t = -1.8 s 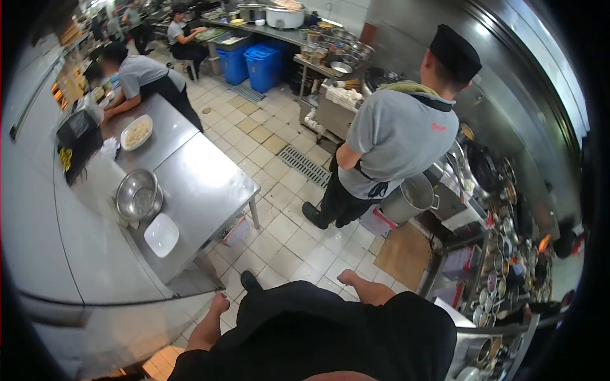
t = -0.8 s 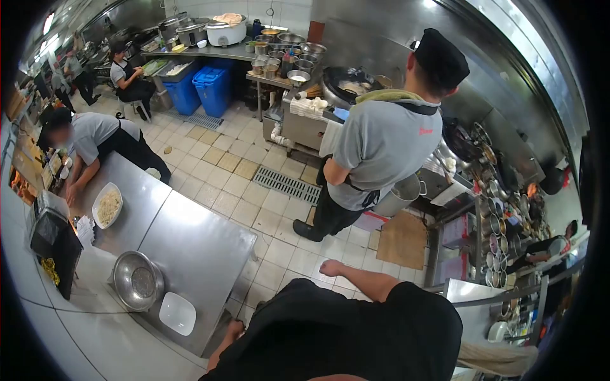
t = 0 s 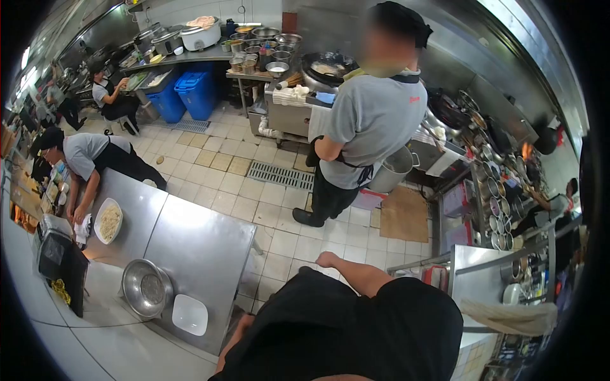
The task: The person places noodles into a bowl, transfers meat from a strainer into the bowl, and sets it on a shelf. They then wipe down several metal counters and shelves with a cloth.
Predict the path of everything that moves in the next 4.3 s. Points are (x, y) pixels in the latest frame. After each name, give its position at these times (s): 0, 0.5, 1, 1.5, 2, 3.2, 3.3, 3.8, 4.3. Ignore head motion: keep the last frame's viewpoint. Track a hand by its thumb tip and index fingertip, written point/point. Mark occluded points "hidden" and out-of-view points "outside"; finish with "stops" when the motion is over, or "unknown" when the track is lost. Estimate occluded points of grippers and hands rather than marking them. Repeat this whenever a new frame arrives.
right hand: (315, 263)/(321, 264) (330, 301)/(335, 300) (325, 296)/(331, 295) (329, 280)/(333, 280) (344, 277)/(343, 276) (334, 282)/(338, 281) (336, 282)/(339, 281) (335, 278)/(335, 277) (328, 296)/(331, 296)

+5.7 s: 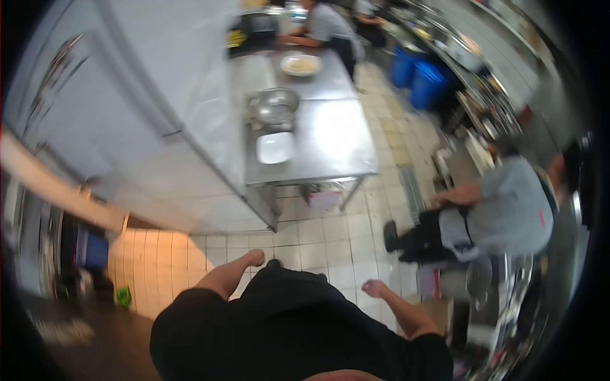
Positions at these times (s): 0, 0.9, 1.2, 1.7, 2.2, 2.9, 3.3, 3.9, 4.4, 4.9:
left hand: (263, 259)/(259, 261) (225, 269)/(225, 267) (242, 257)/(239, 260) stops
right hand: (363, 289)/(364, 287) (332, 276)/(334, 280) (318, 284)/(319, 289) (320, 296)/(322, 304) (319, 289)/(322, 294) (318, 290)/(321, 296) (317, 291)/(321, 298) (320, 291)/(322, 297) (322, 291)/(324, 297) (314, 293)/(318, 299)

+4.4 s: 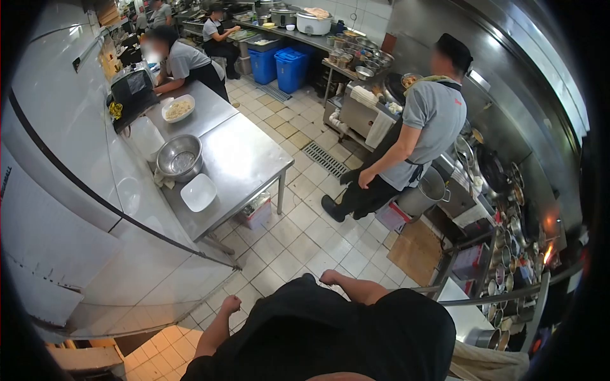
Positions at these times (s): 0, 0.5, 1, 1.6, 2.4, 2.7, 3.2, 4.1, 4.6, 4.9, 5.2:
white square bowl: (198, 192) (198, 192) (198, 192) (198, 192) (205, 188) (215, 164) (219, 154) (364, 308) hidden hidden hidden
round metal strainer: (178, 156) (178, 156) (178, 156) (178, 156) (177, 152) (189, 136) (178, 125) (188, 174) stops
fried meat pieces: (410, 81) (410, 81) (410, 81) (410, 81) (177, 156) (188, 141) (219, 154) (368, 305) hidden hidden hidden
left hand: (239, 302)/(239, 305) (238, 305)/(239, 309) (238, 307)/(238, 311) (211, 231)/(213, 233) (172, 168)/(170, 169) (174, 155)/(175, 158) (168, 147)/(168, 151) (279, 202)/(280, 208) outside unknown
right hand: (320, 280)/(327, 284) (317, 286)/(324, 289) (319, 286)/(323, 285) (308, 255)/(309, 253) (218, 182)/(218, 181) (227, 155)/(227, 157) (233, 145)/(233, 151) (388, 320)/(389, 310) unknown

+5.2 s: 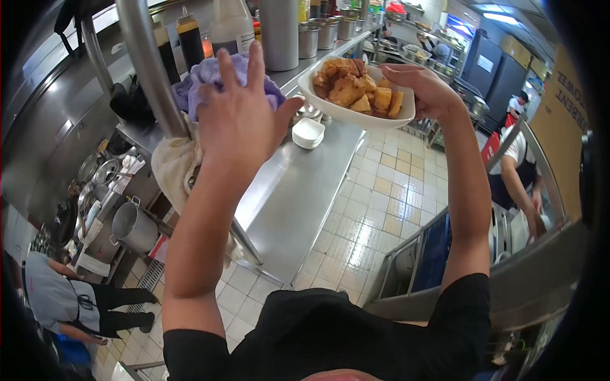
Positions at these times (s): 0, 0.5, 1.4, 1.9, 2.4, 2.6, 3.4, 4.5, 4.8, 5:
white square bowl: (356, 94) (304, 69) (220, 93) (220, 93) (220, 93) hidden hidden hidden hidden hidden
fried meat pieces: (356, 88) (301, 63) (222, 88) (222, 88) (222, 88) hidden hidden hidden hidden hidden
purple towel: (224, 84) (220, 40) (236, 308) (349, 156) outside outside hidden hidden hidden hidden
yellow cleaning cloth: (361, 76) (361, 76) (361, 76) (361, 76) (361, 76) (361, 76) (361, 76) (361, 73) (350, 73) (342, 80)
left hand: (287, 99)/(246, 49) (226, 3)/outside (185, 292)/(166, 264) (362, 176)/(352, 157) outside outside (398, 104)/(401, 104) (370, 73)/(366, 69) (356, 68)/(353, 66) (350, 76)/(347, 74)
right hand: (389, 66)/(381, 68) (332, 43)/(331, 58) (277, 50)/(271, 71) (361, 165)/(345, 156) (427, 95)/(418, 87) (427, 97)/(419, 90) (428, 180)/(428, 183) (409, 112)/(408, 115) (418, 108)/(418, 110) (419, 108)/(421, 110)

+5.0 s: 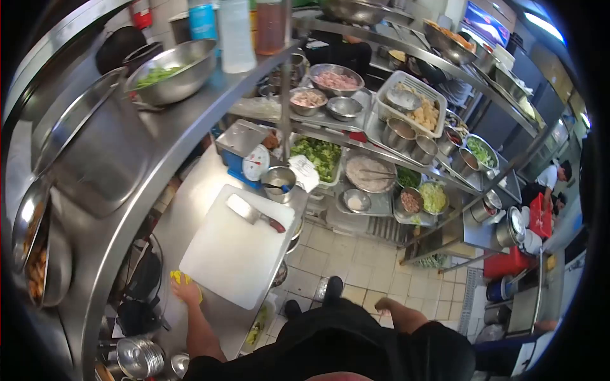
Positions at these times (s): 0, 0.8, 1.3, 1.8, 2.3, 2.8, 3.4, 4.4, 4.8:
yellow cleaning cloth: (179, 279) outside (264, 332) (208, 310) outside (178, 370) (180, 378) outside outside
left hand: (188, 283)/(180, 276) outside (279, 336)/(270, 333) (222, 309)/(206, 308) outside (189, 367)/(174, 371) (177, 374)/(179, 379) outside outside
right hand: (377, 308)/(379, 312) (387, 264)/(388, 267) (355, 248)/(351, 248) (375, 290)/(373, 290) (354, 307)/(349, 306) (337, 316)/(333, 311) (340, 313)/(340, 309) (289, 327)/(291, 323) (260, 363)/(263, 359)

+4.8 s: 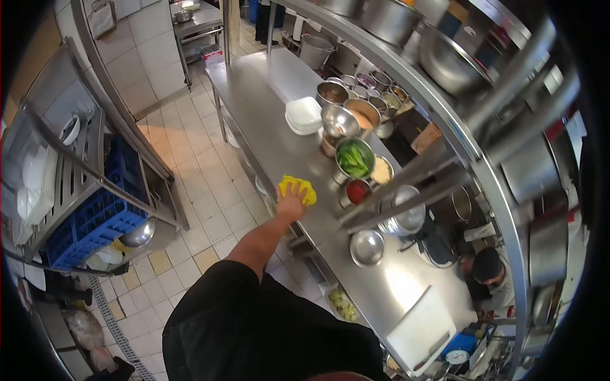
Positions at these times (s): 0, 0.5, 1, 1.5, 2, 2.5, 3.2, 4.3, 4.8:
yellow cleaning cloth: (297, 190) (226, 136) (230, 148) (245, 124) (220, 86) (168, 182) (153, 101) (186, 14) (198, 17)
left hand: (305, 203)/(305, 188) (226, 132)/(221, 131) (230, 131)/(229, 126) (256, 133)/(262, 124) (224, 76)/(223, 71) (173, 168)/(172, 167) (152, 109)/(152, 107) (183, 8)/(179, 10) (203, 14)/(199, 13)
right hand: (328, 314)/(328, 315) (306, 308)/(307, 308) (280, 273)/(281, 274) (247, 229)/(249, 232) (241, 196)/(242, 202) (242, 206)/(245, 211) (202, 118)/(206, 123) (221, 62)/(222, 64) (223, 39)/(225, 42)

